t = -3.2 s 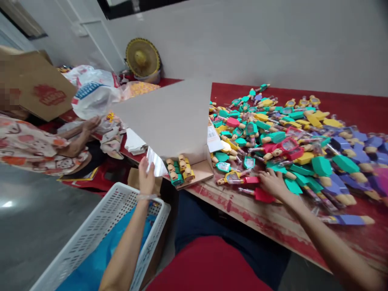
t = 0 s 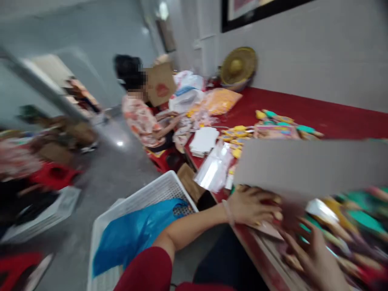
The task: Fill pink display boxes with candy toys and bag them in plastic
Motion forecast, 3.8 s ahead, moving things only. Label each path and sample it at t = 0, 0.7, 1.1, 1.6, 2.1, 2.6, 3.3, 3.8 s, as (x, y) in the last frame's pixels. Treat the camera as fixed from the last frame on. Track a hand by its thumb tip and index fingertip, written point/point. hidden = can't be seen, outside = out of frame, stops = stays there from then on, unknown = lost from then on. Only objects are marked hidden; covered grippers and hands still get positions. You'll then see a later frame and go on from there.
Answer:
pink cardboard display box: (285, 194) (258, 180) (257, 180) (253, 179) (255, 175) (255, 178) (257, 173) (257, 175)
red candy toy: hidden hidden (293, 219) (278, 207) (279, 200) hidden hidden hidden
red candy toy: hidden hidden hidden hidden hidden (365, 264) (286, 213) (285, 237)
left hand: (271, 221)/(277, 212) (262, 206)/(272, 202) (260, 204)/(271, 201) (258, 203)/(269, 202) (254, 201)/(269, 202) stops

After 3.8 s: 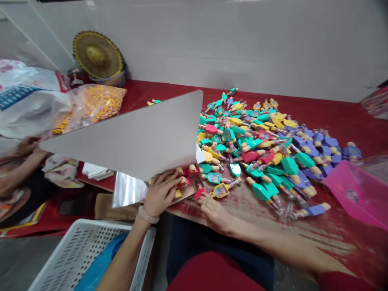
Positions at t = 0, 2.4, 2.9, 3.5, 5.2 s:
pink cardboard display box: (167, 163) (168, 166) (169, 171) (170, 172) (186, 186)
red candy toy: hidden (262, 160) (241, 177) (226, 183) hidden
left hand: (174, 185)/(182, 177) (191, 185)/(190, 179) (152, 189)/(139, 180) (155, 185)/(145, 180) (176, 210)/(164, 208)
right hand: (207, 206)/(197, 207) (263, 157)/(268, 160) (237, 170)/(241, 168) (224, 182)/(226, 173) unknown

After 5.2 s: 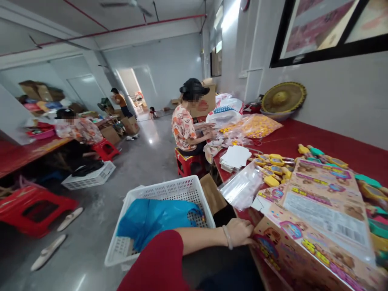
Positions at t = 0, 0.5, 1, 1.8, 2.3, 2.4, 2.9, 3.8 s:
pink cardboard display box: (306, 255) (301, 244) (319, 263) (304, 244) (304, 240) (306, 242) outside outside
left hand: (264, 252)/(251, 233) (261, 240)/(257, 229) (261, 234)/(259, 232) (258, 228)/(263, 226) (293, 215)/(299, 207) (292, 217)/(297, 208) unknown

